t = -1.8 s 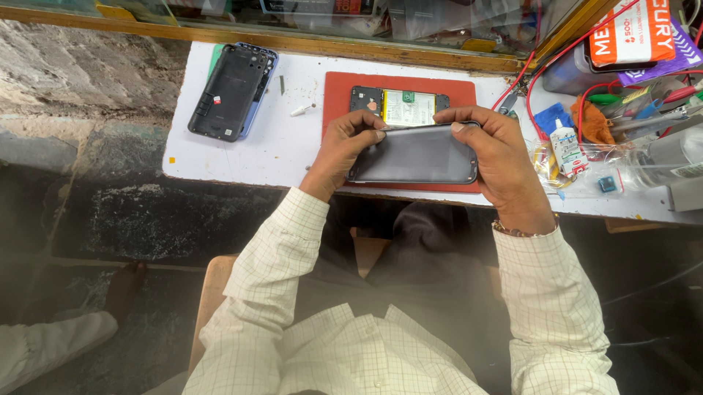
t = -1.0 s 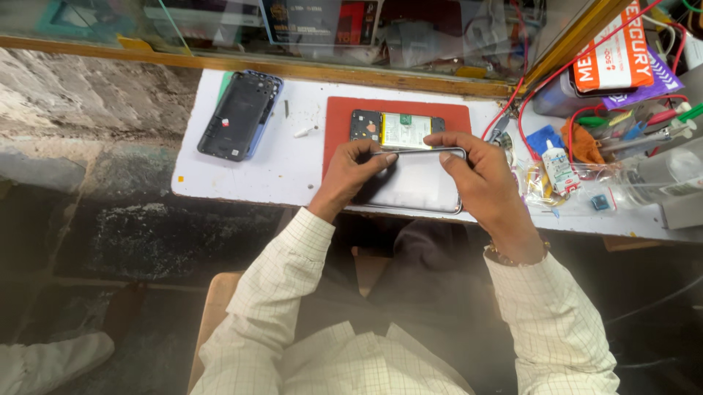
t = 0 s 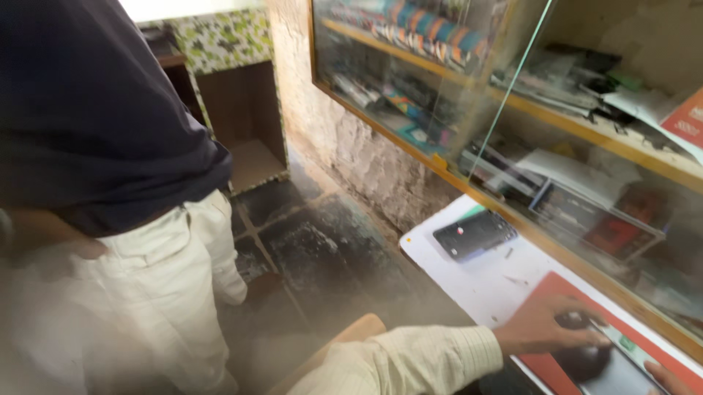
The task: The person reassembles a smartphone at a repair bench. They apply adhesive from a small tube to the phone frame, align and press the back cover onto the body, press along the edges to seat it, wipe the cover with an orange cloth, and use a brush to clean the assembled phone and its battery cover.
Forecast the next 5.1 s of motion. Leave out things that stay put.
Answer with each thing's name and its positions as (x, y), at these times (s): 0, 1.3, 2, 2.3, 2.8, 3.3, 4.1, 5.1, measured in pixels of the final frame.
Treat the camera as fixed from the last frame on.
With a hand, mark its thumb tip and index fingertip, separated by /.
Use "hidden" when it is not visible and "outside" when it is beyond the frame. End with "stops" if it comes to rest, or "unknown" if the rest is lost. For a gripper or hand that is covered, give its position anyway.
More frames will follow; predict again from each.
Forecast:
grey phone back cover: (610, 368) (604, 292) (596, 303) (603, 312) (596, 304) (584, 305) (585, 282) (586, 273)
left hand: (600, 339)/(596, 327) (573, 237)/(574, 234) (566, 249)/(561, 245) (574, 254)/(575, 247) (597, 268)/(604, 258) (589, 263)/(601, 251) (531, 203)/(531, 187) (582, 232)/(564, 211)
right hand: (647, 372)/(644, 354) (677, 305)/(661, 285) (673, 322)/(652, 295) (687, 330)/(665, 300) (687, 316)/(661, 285) (679, 322)/(657, 290) (695, 303)/(678, 269) (667, 290)/(670, 254)

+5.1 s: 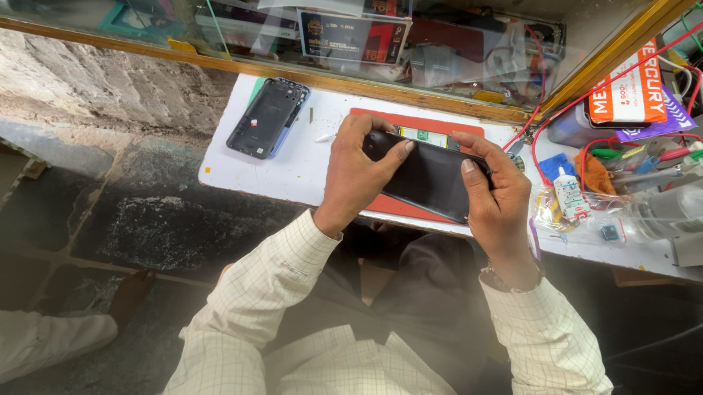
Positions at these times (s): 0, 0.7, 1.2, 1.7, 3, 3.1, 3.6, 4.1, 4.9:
grey phone back cover: (424, 176) (424, 182) (421, 184) (414, 166) (399, 185) (398, 187) (397, 184) (395, 172) (393, 159)
left hand: (408, 145)/(390, 132) (406, 145)/(404, 139) (407, 149)/(401, 144) (361, 137)/(379, 140) (366, 158)/(376, 143) (366, 159)/(376, 143) (368, 158)/(377, 142) (361, 150)/(372, 136) (386, 154)/(359, 133)
right hand: (467, 164)/(460, 137) (477, 163)/(457, 142) (471, 165)/(451, 145) (467, 154)/(443, 141) (409, 161)/(411, 157) (410, 162)/(413, 159) (414, 163)/(414, 157) (422, 160)/(422, 147) (411, 162)/(412, 157)

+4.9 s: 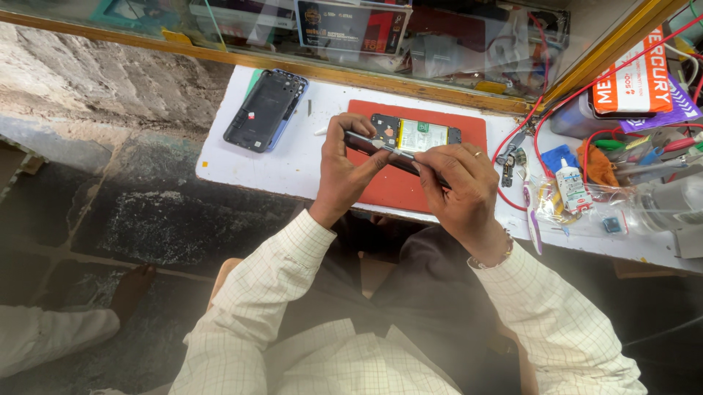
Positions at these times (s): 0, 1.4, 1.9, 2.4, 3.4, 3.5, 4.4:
grey phone back cover: (401, 158) (393, 179) (392, 187) (393, 189) (388, 193) (389, 195) (393, 201)
left hand: (392, 153)/(365, 131) (378, 153)/(362, 151) (368, 160)/(366, 148) (366, 162)/(369, 149) (375, 171)/(379, 164) (375, 174)/(379, 165) (378, 181)/(382, 171)
right hand: (420, 162)/(422, 157) (408, 158)/(412, 149) (404, 163)/(401, 154) (406, 166)/(402, 156) (396, 166)/(389, 163) (397, 168)/(390, 165) (402, 176)/(396, 172)

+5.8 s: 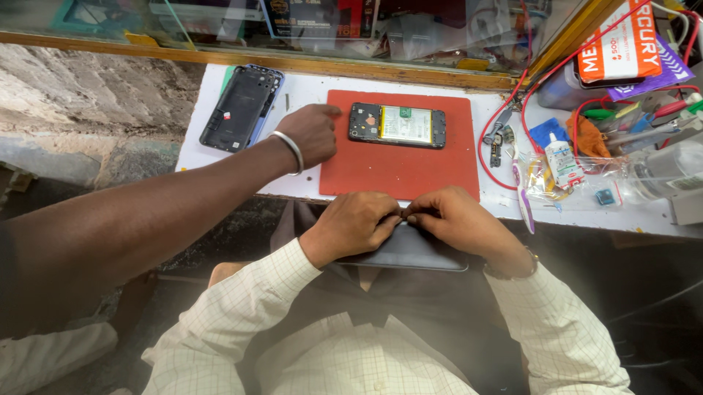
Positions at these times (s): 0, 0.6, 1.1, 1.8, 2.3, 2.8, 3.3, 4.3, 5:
grey phone back cover: (404, 247) (390, 223) (356, 267) (364, 274) (360, 281) (356, 300) (342, 286) (321, 259) (353, 257)
left hand: (396, 219)/(391, 216) (360, 219)/(347, 186) (320, 264)/(325, 226) (333, 269)/(338, 234) (332, 275)/(338, 239) (323, 296)/(329, 257) (328, 298)/(336, 260) (311, 279)/(318, 244) (313, 250)/(323, 220)
right hand: (415, 220)/(406, 215) (402, 199)/(396, 198) (396, 159)/(402, 133) (398, 178)/(395, 150) (387, 145)/(370, 128) (428, 196)/(484, 131) (414, 190)/(432, 144) (352, 215)/(347, 194) (403, 268)/(385, 258)

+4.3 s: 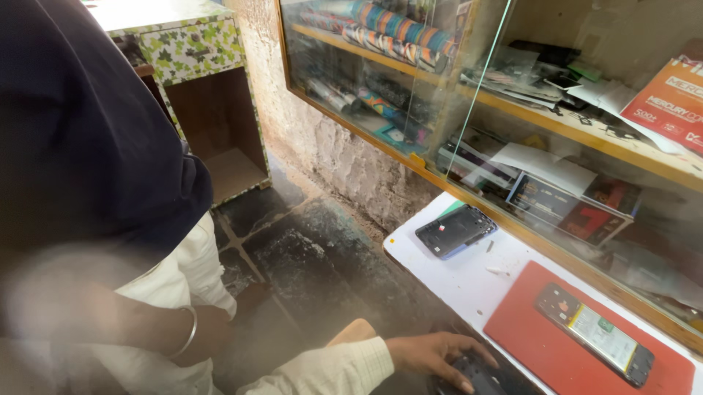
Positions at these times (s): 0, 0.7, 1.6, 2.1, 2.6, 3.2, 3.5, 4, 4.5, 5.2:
grey phone back cover: (483, 381) (535, 389) (538, 310) (520, 295) (524, 298) (517, 287) (511, 279) (505, 283) (505, 280) (493, 283)
smartphone body with battery: (594, 334) (594, 334) (594, 334) hidden hidden hidden hidden hidden (507, 314) (502, 320)
left hand: (465, 389)/(486, 366) (505, 361)/(543, 341) (490, 318)/(500, 271) (483, 298)/(496, 259) (486, 298)/(499, 261) (478, 290)/(490, 250) (473, 284)/(488, 250) (469, 288)/(482, 261) (474, 280)/(484, 259) (469, 269)/(469, 265)
right hand: (531, 369)/(528, 347) outside (540, 351)/(559, 321) (518, 325)/(529, 297) (607, 307)/(649, 302) (587, 265)/(623, 264) (519, 313)/(535, 284) (515, 319)/(526, 290) (519, 311)/(530, 291) (508, 314)/(516, 302)

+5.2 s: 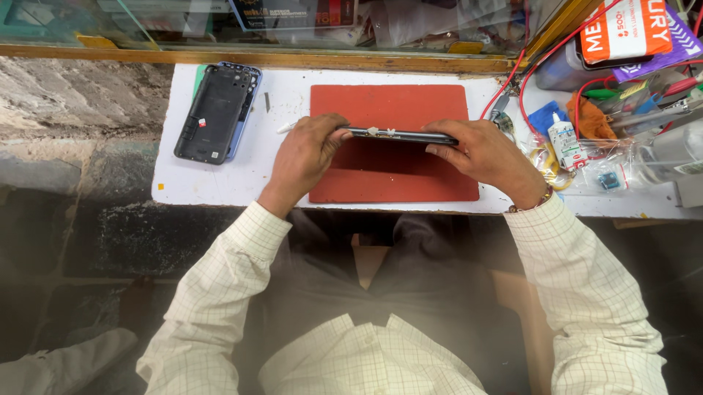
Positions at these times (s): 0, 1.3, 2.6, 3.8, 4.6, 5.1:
grey phone back cover: (398, 134) (391, 138) (392, 116) (370, 116) stops
smartphone body with battery: (398, 138) (383, 144) (389, 151) (368, 180) (349, 170) (346, 162)
left hand: (352, 133)/(346, 124) (356, 142)/(351, 111) (357, 157)/(352, 137) (334, 190)/(328, 175) (314, 184)/(308, 167) (310, 176)/(304, 159)
right hand: (428, 152)/(426, 130) (413, 161)/(395, 134) (426, 125)/(429, 94) (477, 169)/(486, 165) (467, 159)/(484, 154) (468, 128)/(478, 119)

